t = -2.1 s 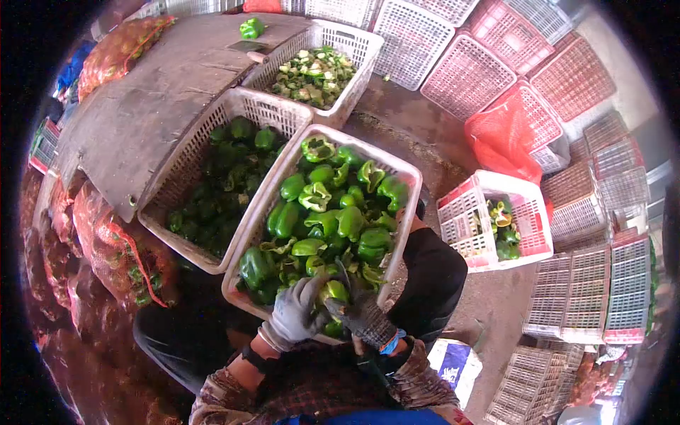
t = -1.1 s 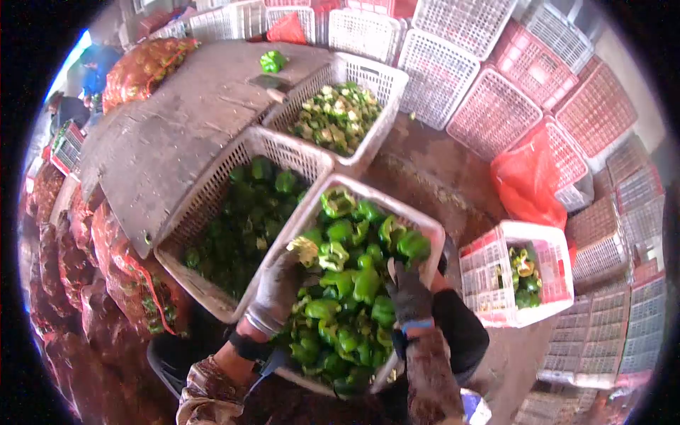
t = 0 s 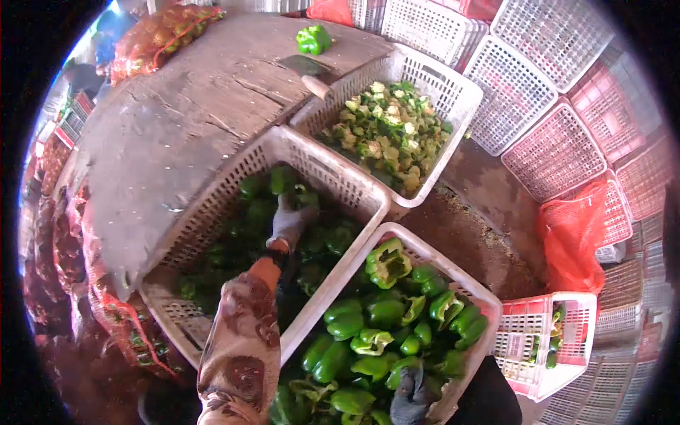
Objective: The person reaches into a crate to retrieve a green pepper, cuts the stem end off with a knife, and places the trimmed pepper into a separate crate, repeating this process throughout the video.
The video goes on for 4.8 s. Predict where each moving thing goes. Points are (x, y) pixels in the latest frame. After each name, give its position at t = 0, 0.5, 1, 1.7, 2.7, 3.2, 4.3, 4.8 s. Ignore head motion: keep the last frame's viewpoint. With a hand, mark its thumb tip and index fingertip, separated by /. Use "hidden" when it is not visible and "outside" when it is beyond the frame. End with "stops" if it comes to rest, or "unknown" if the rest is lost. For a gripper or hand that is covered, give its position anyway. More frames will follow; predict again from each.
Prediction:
small curved knife: (418, 382) outside outside outside (471, 380) outside (425, 362) (394, 373)
green bell pepper: (304, 199) (275, 408) outside outside outside outside (325, 377) hidden
left hand: (313, 210)/(296, 189) outside/(243, 395) outside outside outside outside (324, 401)/(332, 373) (356, 240)/(344, 221)
right hand: (399, 379)/(413, 368) outside outside outside (444, 392)/(464, 364) outside (412, 366)/(417, 345) (375, 374)/(382, 356)

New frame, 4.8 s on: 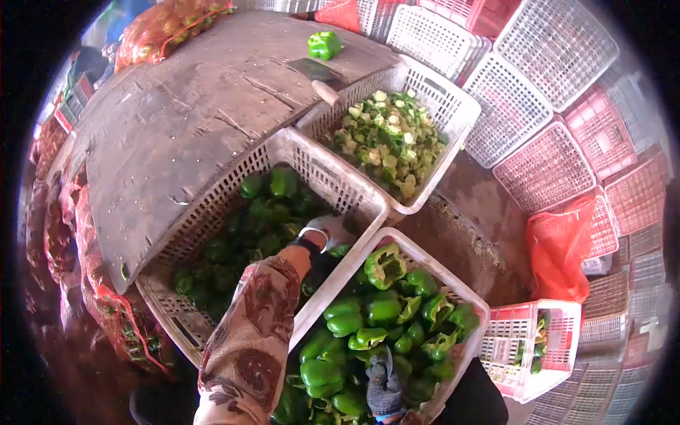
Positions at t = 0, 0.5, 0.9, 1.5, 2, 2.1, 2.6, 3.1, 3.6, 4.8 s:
small curved knife: (389, 370) (374, 383) outside outside outside outside outside outside (471, 261) outside
green bell pepper: (340, 244) (237, 402) outside outside outside outside outside outside outside hidden
green bell pepper: (252, 186) (252, 186) (252, 186) (252, 186) (252, 186) (252, 186) (252, 186) (252, 186) (252, 186) outside
left hand: (354, 242)/(342, 224) outside/(228, 353) outside outside outside outside outside outside (258, 320)/(256, 302) outside/(239, 424)
right hand: (371, 371)/(377, 354) (360, 390)/(357, 375) outside outside outside outside outside outside/(350, 424) (454, 253)/(444, 232) outside

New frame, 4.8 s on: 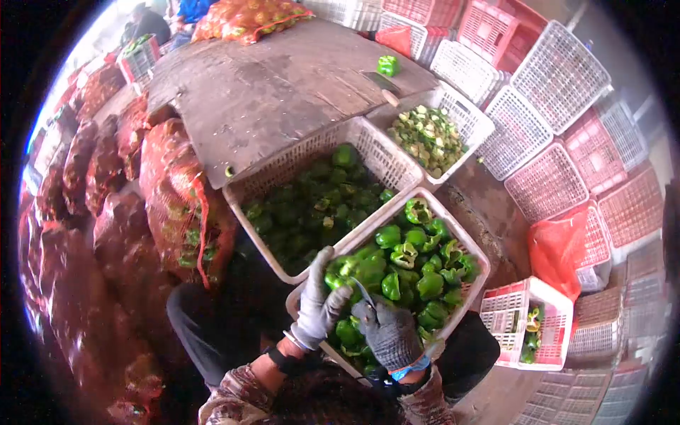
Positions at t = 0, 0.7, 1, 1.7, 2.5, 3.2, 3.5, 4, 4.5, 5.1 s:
small curved knife: (368, 300) (394, 335) (393, 341) (423, 333) (422, 342) (431, 303) (464, 171) (397, 276) (388, 283) (374, 303)
green bell pepper: (345, 273) (374, 321) (374, 342) (382, 325) (373, 316) (367, 273) hidden hidden hidden hidden
left hand: (350, 291)/(327, 250) (379, 341)/(367, 300) (376, 361)/(375, 330) (384, 348)/(374, 310) (373, 332)/(374, 297) (369, 288)/(377, 257) (367, 295)/(370, 261) (363, 275)/(370, 250) (303, 247)/(301, 240) (318, 258)/(325, 243)
right hand: (361, 310)/(360, 314) (362, 346)/(384, 313) (360, 359)/(372, 326) (402, 341)/(421, 319) (438, 331)/(423, 321) (425, 291)/(425, 286) (444, 170)/(449, 160) (384, 275)/(395, 268) (378, 283)/(387, 273) (368, 305)/(368, 292)

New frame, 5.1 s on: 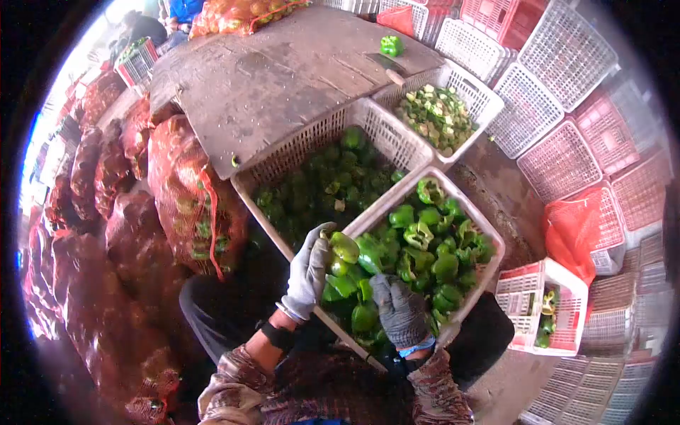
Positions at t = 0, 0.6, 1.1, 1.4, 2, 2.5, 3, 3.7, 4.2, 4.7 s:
small curved knife: (387, 287) (397, 338) (416, 327) (427, 339) (415, 348) (447, 326) (452, 312) (425, 302) (425, 292) (401, 286)
light green bell pepper: (342, 251) (346, 282) (397, 332) (403, 348) (405, 348) (421, 335) (417, 257) hidden hidden hidden
green bell pepper: hidden hidden hidden hidden hidden hidden hidden hidden (328, 173) (385, 264)
left hand: (327, 242)/(334, 227) (336, 269)/(342, 256) (399, 336)/(396, 312) (404, 346)/(406, 334) (407, 347)/(407, 338) (414, 342)/(416, 332) (425, 259)/(425, 251) (348, 179)/(344, 167) (334, 177)/(330, 171) (379, 277)/(370, 250)
right hand: (380, 289)/(380, 276) (389, 339)/(395, 325) (383, 341)/(415, 310) (409, 355)/(418, 322) (398, 364)/(415, 335) (429, 344)/(438, 322) (444, 306)/(448, 299) (417, 302)/(423, 298) (419, 290)/(426, 283) (398, 299)/(399, 295)

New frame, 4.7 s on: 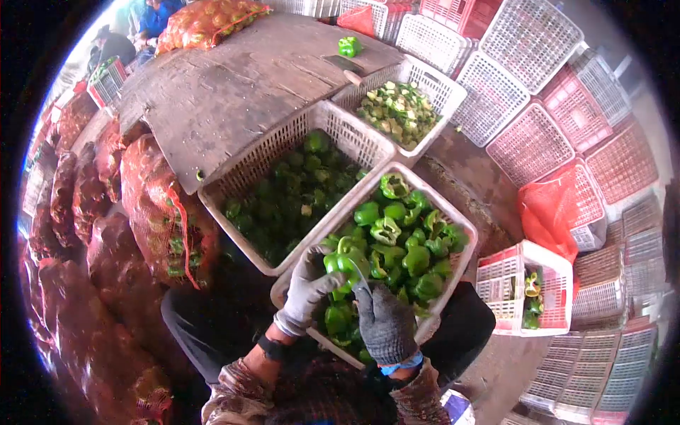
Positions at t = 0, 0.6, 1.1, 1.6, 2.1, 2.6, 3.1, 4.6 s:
small curved knife: (364, 283) (385, 335) (382, 322) (395, 322) (394, 317) (406, 320) (403, 290) (408, 296)
green bell pepper: (346, 262) (333, 274) (364, 329) (379, 338) (386, 313) (380, 316) hidden hidden
left hand: (340, 275)/(331, 249) (333, 288)/(325, 266) (369, 333)/(363, 312) (361, 312)/(380, 316) (390, 325)/(387, 306) (375, 321)/(372, 304) (374, 150)/(372, 136) (288, 205)/(288, 186)
right hand: (362, 296)/(364, 291) (381, 347)/(389, 340) (351, 343)/(375, 303) (386, 346)/(384, 314) (383, 333)/(397, 299) (377, 334)/(394, 298) (378, 295)/(399, 274) (395, 299)/(410, 283)

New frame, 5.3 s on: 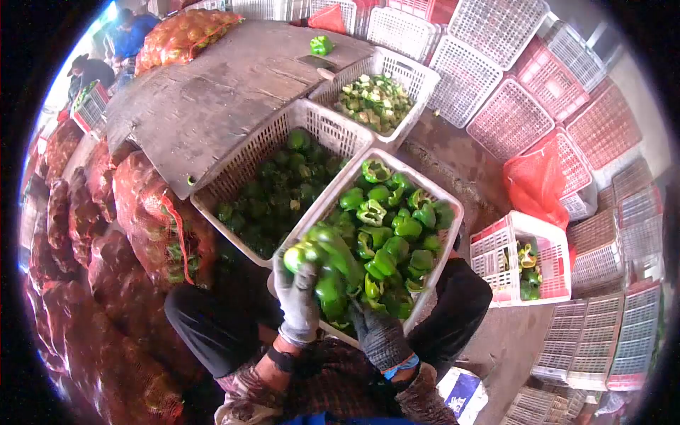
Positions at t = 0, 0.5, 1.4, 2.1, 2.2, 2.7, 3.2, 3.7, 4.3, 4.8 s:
small curved knife: (358, 308) (381, 290) (396, 268) (379, 284) (387, 277) (444, 144) (419, 226) (416, 237) (404, 224) (358, 258)
long green bell pepper: (322, 258) (358, 300) (369, 278) (347, 287) (352, 282) (378, 165) (377, 169) (380, 192) stops
large green bell pepper: (299, 139) (299, 139) (299, 139) (299, 139) (299, 139) (299, 139) (299, 139) (304, 136) (300, 144) (325, 247)
left hand: (315, 264)/(302, 242) (361, 324)/(356, 284) (358, 286)/(368, 253) (344, 277)/(341, 259) (348, 277)/(338, 255) (394, 185)/(394, 163) (400, 181)/(393, 166) (313, 147)/(295, 136) (298, 147)/(288, 128) (338, 280)/(303, 217)
right hand: (355, 316)/(358, 305) (350, 324)/(359, 281) (372, 291)/(385, 252) (350, 298)/(374, 268) (360, 285)/(386, 260) (426, 144)/(429, 141) (402, 224)/(403, 217) (402, 228)/(399, 229) (399, 225)/(397, 221) (348, 278)/(354, 270)

